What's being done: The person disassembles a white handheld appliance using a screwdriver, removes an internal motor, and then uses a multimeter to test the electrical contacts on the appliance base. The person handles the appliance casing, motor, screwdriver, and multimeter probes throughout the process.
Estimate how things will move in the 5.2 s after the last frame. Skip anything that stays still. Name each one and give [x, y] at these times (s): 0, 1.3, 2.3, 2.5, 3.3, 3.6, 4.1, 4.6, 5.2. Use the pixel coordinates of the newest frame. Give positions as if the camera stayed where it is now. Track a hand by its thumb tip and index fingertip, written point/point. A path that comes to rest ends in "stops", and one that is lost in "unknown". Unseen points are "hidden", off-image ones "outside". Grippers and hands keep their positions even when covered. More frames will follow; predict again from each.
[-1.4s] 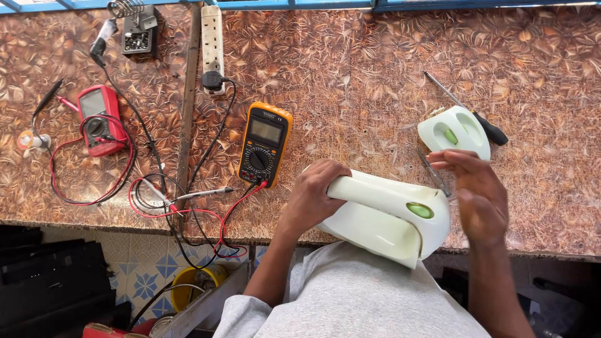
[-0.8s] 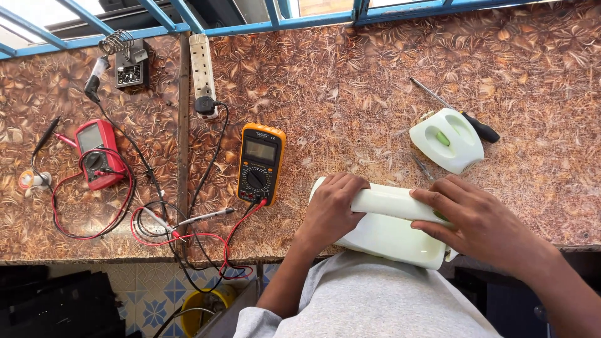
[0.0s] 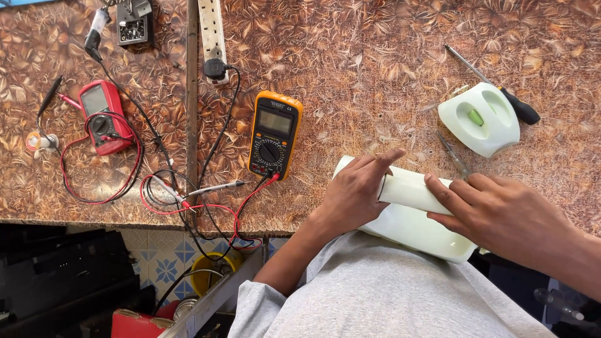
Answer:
white electric kettle body: [406, 208] [408, 188] [365, 114] [366, 110] [366, 107] [369, 108] stops
white plastic cover with red sticker: hidden [356, 217] [371, 165] [370, 159] [364, 159] [366, 163] [369, 170] [370, 170] [366, 162]
small clear tester screwdriver: [454, 157] [454, 157] [454, 157] [454, 157] [393, 162] [397, 162] [386, 155] [388, 155] [420, 149]
left hand: [393, 198]/[402, 153] [390, 233]/[379, 199] [344, 113]/[337, 110] [345, 107]/[337, 98] [345, 103]/[339, 92] [349, 104]/[341, 93] [354, 111]/[346, 99] [355, 111]/[346, 102] [350, 107]/[339, 95]
right hand: [435, 222]/[431, 181] [415, 222]/[397, 182] [471, 170]/[481, 157] [462, 170]/[471, 161] [390, 164]/[382, 144] [390, 168]/[385, 149] [380, 160]/[392, 158] [380, 158]/[397, 163] [433, 166]/[422, 147]

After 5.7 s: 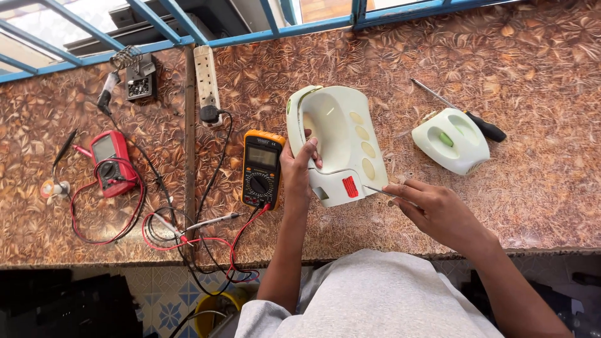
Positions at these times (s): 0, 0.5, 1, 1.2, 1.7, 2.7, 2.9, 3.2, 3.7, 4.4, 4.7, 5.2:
white electric kettle body: [336, 143] [335, 143] [370, 155] [372, 154] [387, 158] [353, 145] [351, 144] [350, 143] [350, 141] [343, 137] [344, 136] [341, 132]
white plastic cover with red sticker: [335, 187] [335, 187] [355, 180] [354, 177] [386, 214] [409, 249] [414, 248] [421, 243] [414, 238] [381, 238] [372, 235] [365, 224]
small clear tester screwdriver: [385, 193] [394, 201] [416, 202] [420, 206] [435, 218] [464, 241] [469, 235] [470, 226] [456, 221] [424, 218] [416, 218] [406, 220]
left hand: [316, 140]/[310, 131] [313, 141]/[308, 133] [306, 139]/[324, 136] [303, 140]/[325, 137] [325, 146]/[342, 143] [321, 141]/[330, 135] [315, 138]/[324, 132] [310, 137]/[320, 132] [312, 132]/[322, 126] [294, 125]/[307, 119] [301, 124]/[314, 119] [311, 120]/[320, 115]
right hand: [396, 200]/[382, 192] [398, 208]/[388, 197] [424, 210]/[415, 195] [429, 214]/[421, 202] [405, 229]/[391, 224] [442, 246]/[429, 243] [448, 243]/[435, 241] [455, 236]/[442, 236] [445, 234]/[431, 232] [408, 228]/[397, 226] [401, 227]/[391, 230] [400, 226]/[385, 229]

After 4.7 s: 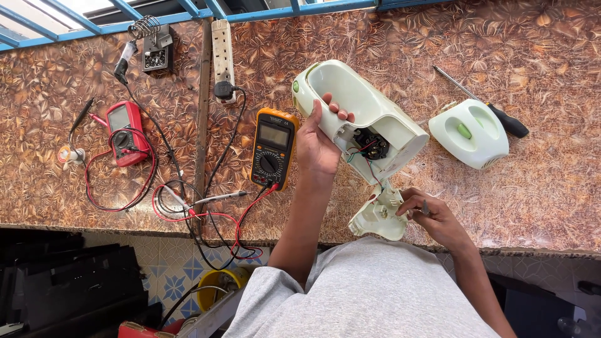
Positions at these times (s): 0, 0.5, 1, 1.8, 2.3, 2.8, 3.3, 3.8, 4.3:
white electric kettle body: [359, 116] [356, 111] [338, 102] [343, 96] [342, 96] [345, 94] [344, 91] stops
white plastic cover with red sticker: [379, 215] [371, 205] [370, 185] stops
small clear tester screwdriver: [424, 206] [415, 206] [413, 184] [409, 181] [406, 182] hidden hidden hidden hidden
left hand: [316, 101]/[330, 97] [326, 97]/[336, 93] [340, 92]/[336, 82] [348, 87]/[352, 65] [347, 84]/[353, 64] [345, 76]/[359, 60] [351, 74]/[363, 56] stops
right hand: [408, 214]/[398, 216] [407, 213]/[392, 214] [417, 193]/[413, 183] [413, 191]/[409, 179] [406, 192]/[406, 178] [388, 122]/[400, 95] [373, 113]/[377, 95] [375, 112]/[378, 97] [369, 120]/[376, 113]

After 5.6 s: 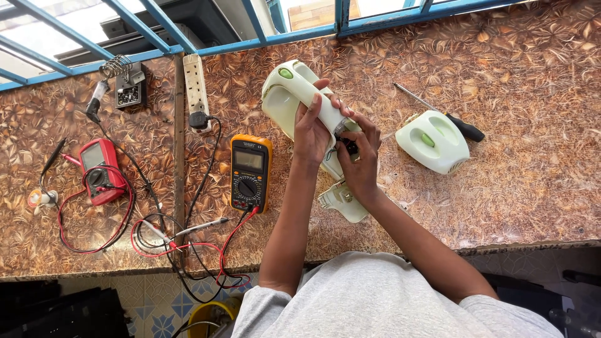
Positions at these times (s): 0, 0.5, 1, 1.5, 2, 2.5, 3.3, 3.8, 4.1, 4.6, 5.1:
black and yellow screwdriver: [440, 112] [440, 112] [483, 103] [424, 123] [390, 114] [380, 110] [365, 116] [363, 110] [355, 121] [361, 127] [361, 114]
right hand: [336, 141]/[338, 137] [489, 126]/[494, 112] [507, 112]/[518, 108] [453, 114]/[475, 96] [409, 98]/[426, 81] [373, 105]/[417, 77] [384, 118]/[366, 106] [387, 135]/[357, 90] [390, 125]/[349, 124] [358, 122]/[348, 89] [376, 127]/[347, 91]

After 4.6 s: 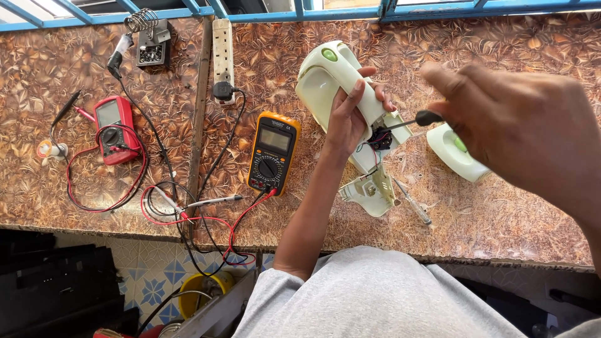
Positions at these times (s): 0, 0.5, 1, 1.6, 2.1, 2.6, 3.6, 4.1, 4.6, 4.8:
black and yellow screwdriver: [427, 118] [432, 105] [439, 113] [445, 108] [442, 114] [447, 97] [454, 110] [467, 113] [503, 155] [512, 164]
right hand: [429, 113]/[423, 74] [448, 121]/[426, 76] [450, 111]/[444, 80] [432, 135]/[462, 54] [472, 106]/[459, 79] [452, 125]/[470, 66] [470, 121]/[479, 69] [511, 111]/[506, 94] unknown

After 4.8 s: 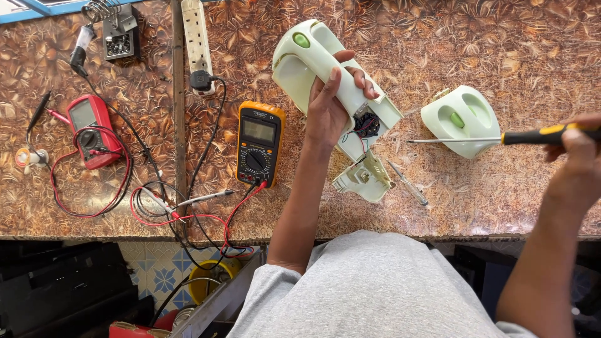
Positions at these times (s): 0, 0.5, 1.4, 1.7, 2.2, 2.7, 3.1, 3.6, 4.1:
black and yellow screwdriver: [507, 139] [471, 173] [472, 170] [472, 170] [465, 172] [512, 157] [451, 134] [424, 136] [408, 133]
left hand: [338, 71]/[352, 55] [339, 70]/[356, 55] [339, 70]/[356, 56] [340, 70]/[356, 55] [336, 73]/[352, 57] [338, 68]/[354, 53] [338, 68]/[353, 53] [340, 64]/[355, 52] [342, 59]/[355, 53]
right hand: [569, 134]/[572, 124] [512, 195]/[525, 186] [408, 150]/[406, 144] [400, 150]/[402, 145] [499, 190]/[497, 167] [574, 171]/[592, 153] [493, 133]/[530, 122] [421, 144]/[473, 125] [412, 168]/[415, 125]

